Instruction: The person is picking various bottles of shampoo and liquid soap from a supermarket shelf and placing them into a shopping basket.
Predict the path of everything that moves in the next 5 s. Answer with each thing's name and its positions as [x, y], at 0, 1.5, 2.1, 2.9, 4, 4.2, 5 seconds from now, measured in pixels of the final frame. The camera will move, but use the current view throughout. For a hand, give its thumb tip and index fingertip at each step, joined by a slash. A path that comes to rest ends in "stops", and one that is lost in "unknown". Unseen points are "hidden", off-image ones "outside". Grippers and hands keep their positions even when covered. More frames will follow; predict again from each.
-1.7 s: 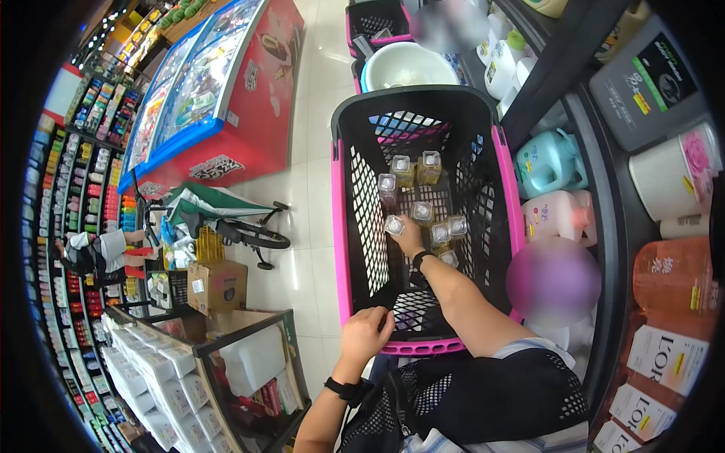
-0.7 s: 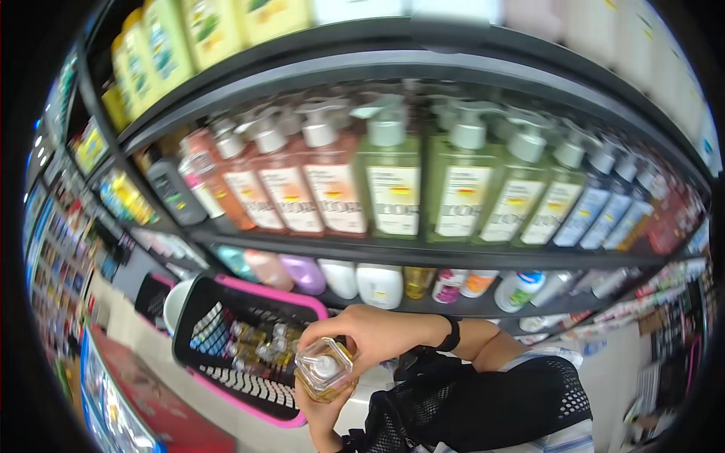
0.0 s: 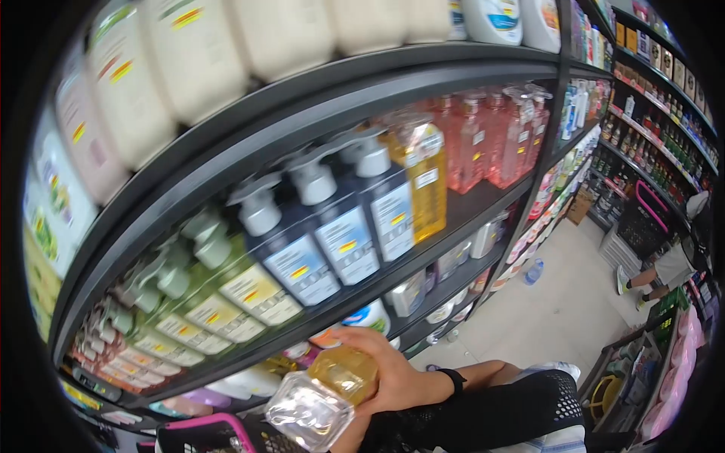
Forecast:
yellow pump bottle: [325, 393] [445, 149] [437, 146] hidden hidden hidden hidden
left hand: [383, 380]/[341, 348] [465, 310]/[459, 285] [433, 348]/[429, 327] outside outside outside outside
right hand: [347, 412]/[339, 338] [447, 195]/[463, 151] [451, 190]/[461, 157] outside outside outside outside

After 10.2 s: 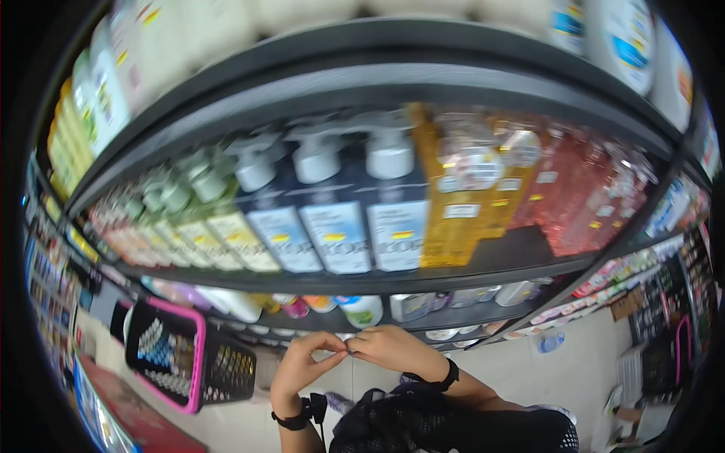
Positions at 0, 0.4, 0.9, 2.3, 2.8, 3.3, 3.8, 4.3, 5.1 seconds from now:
pink pump bottle: hidden hidden [149, 381] [173, 370] [172, 372] [140, 359] [114, 318] [133, 316] [533, 268]
left hand: [345, 352]/[342, 345] [244, 386]/[245, 394] [167, 388]/[175, 397] [178, 388]/[178, 393] [177, 387]/[177, 393] [175, 386]/[179, 394] [178, 386]/[185, 393] [180, 365]/[169, 349] [481, 346]/[452, 264]
right hand: [355, 356]/[356, 347] [277, 382]/[268, 371] [216, 364]/[210, 353] [186, 378]/[177, 365] [185, 379]/[173, 368] [150, 364]/[141, 353] [133, 277]/[121, 294] [161, 336]/[176, 287] [468, 347]/[519, 271]

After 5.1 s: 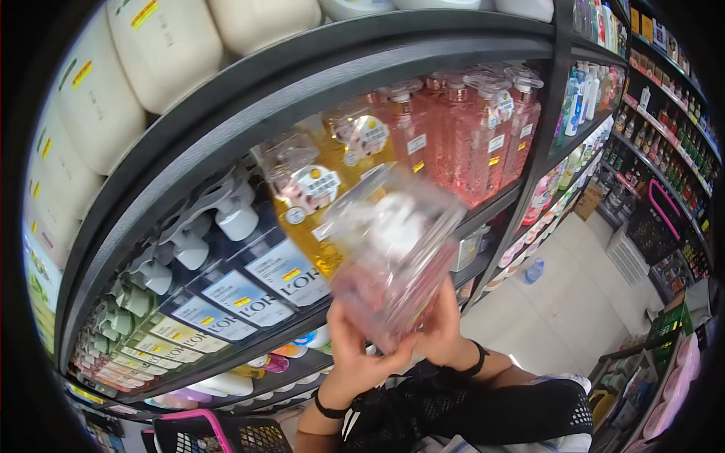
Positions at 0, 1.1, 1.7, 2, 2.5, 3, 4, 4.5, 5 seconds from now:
pink pump bottle: [392, 263] [428, 159] stops
yellow pump bottle with round tag: [249, 440] [249, 440] [249, 440] [249, 440] [249, 440] [249, 440] [247, 438] [233, 447] outside
left hand: [414, 339]/[342, 281] [465, 255]/[420, 200] [437, 302]/[436, 261] [332, 395]/[328, 372] outside outside [263, 443]/[255, 439] outside/[243, 450] outside
right hand: [390, 350]/[414, 254] [445, 225]/[446, 204] [444, 222]/[435, 189] [424, 250]/[415, 245] [264, 420]/[250, 414] [260, 438]/[251, 431] [255, 417]/[252, 412] [243, 420]/[239, 415] outside/[179, 439]

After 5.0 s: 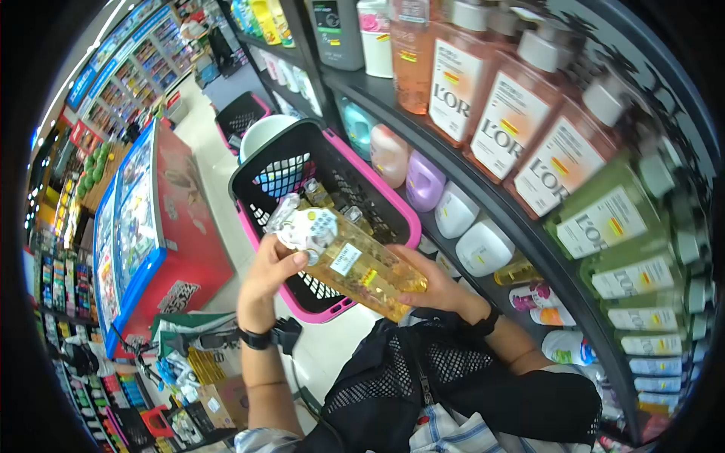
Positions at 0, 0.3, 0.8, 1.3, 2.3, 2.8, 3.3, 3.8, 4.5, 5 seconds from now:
yellow pump bottle with round tag: [353, 264] [420, 303] [510, 382] [589, 407] [665, 405] [674, 387] hidden hidden hidden hidden
left hand: [301, 254]/[309, 227] [378, 337]/[425, 277] [487, 411]/[523, 352] [590, 444]/[609, 424] unknown
right hand: [395, 302]/[390, 243] [453, 356]/[434, 303] [477, 432]/[527, 365] [572, 415]/[604, 400] unknown

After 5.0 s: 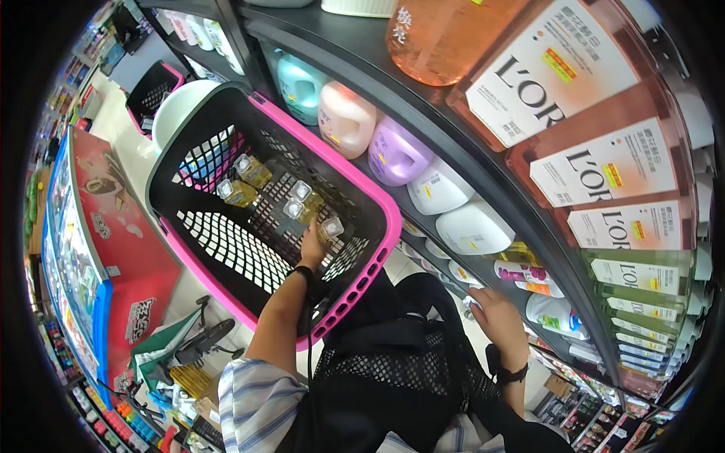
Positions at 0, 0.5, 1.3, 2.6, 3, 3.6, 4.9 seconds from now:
yellow pump bottle: [330, 230] [326, 231] [581, 378] [637, 340] [644, 329] hidden hidden
left hand: [330, 242]/[314, 219] [323, 246]/[319, 226] [609, 415]/[621, 392] [594, 390]/[605, 382] [594, 386]/[602, 380] [578, 376]/[587, 368] [310, 226]/[285, 203]
right hand: [474, 307]/[473, 292] [485, 317]/[485, 302] [571, 405]/[614, 392] [626, 383]/[638, 383] [634, 372]/[646, 371] [606, 439]/[613, 432] outside/[575, 452]

